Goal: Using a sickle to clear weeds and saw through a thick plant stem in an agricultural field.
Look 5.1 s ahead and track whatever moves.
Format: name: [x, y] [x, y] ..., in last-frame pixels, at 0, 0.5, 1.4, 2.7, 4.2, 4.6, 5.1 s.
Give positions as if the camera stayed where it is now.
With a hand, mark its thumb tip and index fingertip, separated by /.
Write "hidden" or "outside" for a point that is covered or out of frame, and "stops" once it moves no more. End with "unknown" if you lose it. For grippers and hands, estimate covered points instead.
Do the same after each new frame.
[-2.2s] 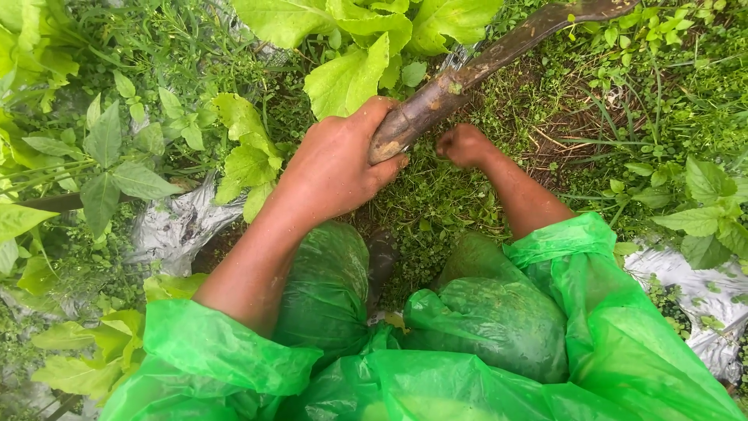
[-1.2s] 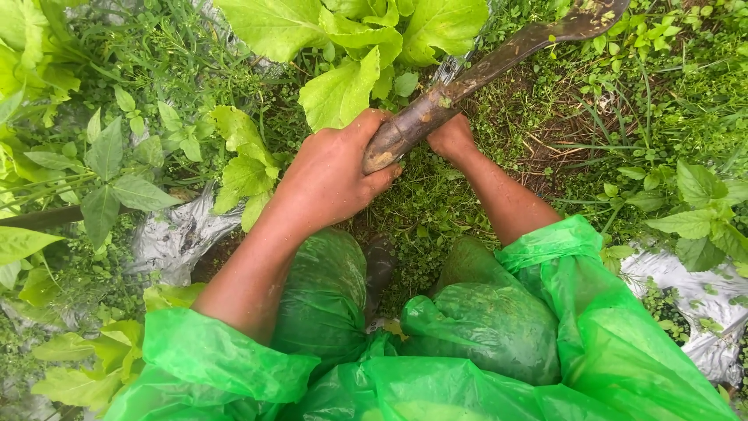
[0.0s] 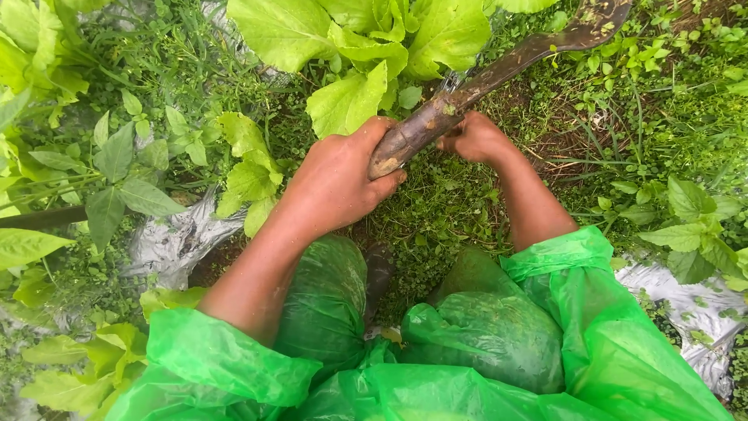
sickle with wooden handle: [467, 92] [458, 97] [452, 96] [463, 98] [460, 100] [465, 99] [446, 103]
left hand: [396, 179]/[394, 134] [392, 180]/[387, 131] [386, 179]/[383, 131] [387, 182]/[391, 131] [393, 183]/[391, 133] [396, 180]/[394, 131] [375, 185]/[380, 135]
right hand: [446, 150]/[446, 146] [414, 171]/[420, 170] [407, 182]/[414, 182] [402, 188]/[425, 185] [433, 162]/[424, 162] [461, 165]/[461, 150] [396, 193]/[388, 178]

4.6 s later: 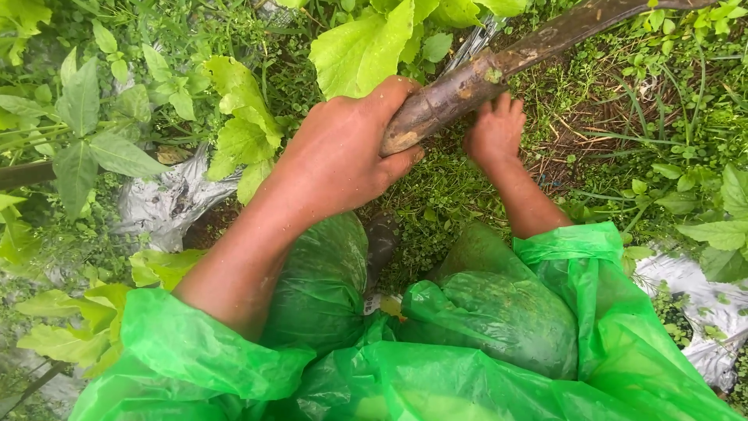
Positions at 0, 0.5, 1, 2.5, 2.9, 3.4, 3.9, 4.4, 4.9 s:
sickle with wooden handle: [508, 61] [482, 64] [492, 62] [483, 65] [476, 65] [487, 70] [509, 74] [507, 70] [489, 68]
left hand: [411, 157]/[414, 96] [387, 160]/[396, 100] [398, 162]/[398, 103] [398, 165]/[397, 103] [392, 165]/[391, 103] [404, 166]/[397, 107] [405, 171]/[414, 110] [412, 165]/[413, 106] [400, 164]/[401, 106]
right hand: [480, 134]/[482, 117] [405, 160]/[397, 142] [472, 171]/[474, 169] [416, 184]/[405, 175] [402, 186]/[405, 187] [408, 174]/[399, 162] [423, 164]/[415, 159] [473, 158]/[459, 149] [447, 169]/[452, 172]

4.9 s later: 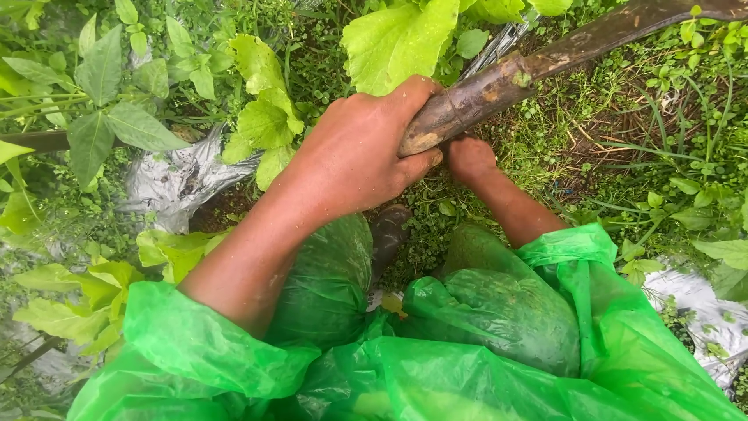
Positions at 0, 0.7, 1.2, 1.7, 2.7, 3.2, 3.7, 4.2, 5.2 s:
sickle with wooden handle: [533, 67] [515, 67] [512, 72] [530, 68] [531, 82] [619, 97] [659, 68] outside outside
left hand: [430, 159]/[435, 99] [413, 163]/[417, 106] [412, 165]/[418, 105] [426, 169]/[431, 106] [428, 178]/[423, 121] [478, 179]/[491, 130] [540, 152]/[559, 92] [602, 166]/[624, 108] outside/[618, 378]
right hand: [459, 168]/[464, 172] [430, 168]/[426, 159] [420, 174]/[416, 172] [432, 182]/[423, 182] [424, 171]/[429, 183] [560, 184]/[564, 166] [556, 195]/[554, 191] [671, 234]/[681, 207] outside

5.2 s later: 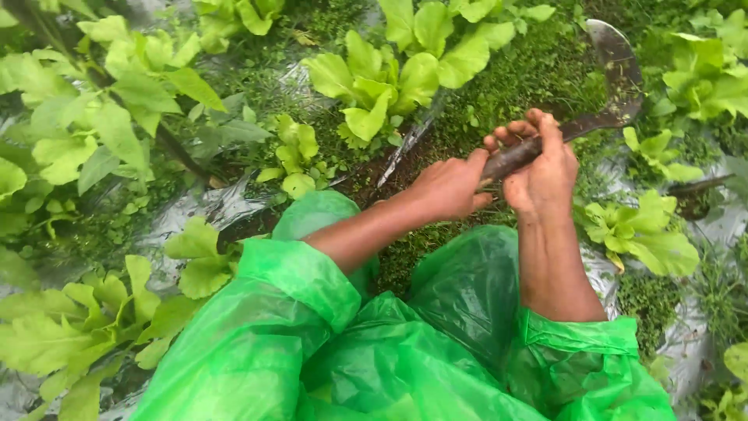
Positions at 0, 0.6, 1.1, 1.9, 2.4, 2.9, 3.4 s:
sickle with wooden handle: [565, 132] [481, 101] [476, 108] [463, 167] [466, 165] [442, 185] [419, 195]
left hand: [484, 200]/[484, 163] [341, 172]/[348, 155] [364, 172]/[369, 167] [387, 130]/[381, 127] [392, 167]/[404, 162] [372, 148]/[372, 143] [367, 156]/[364, 155]
right hand: [552, 115]/[534, 114] [461, 101]/[458, 106] [462, 109]/[451, 117] [460, 142]/[457, 143] [463, 140]/[461, 146] [441, 155]/[434, 162] [422, 161]/[417, 170]

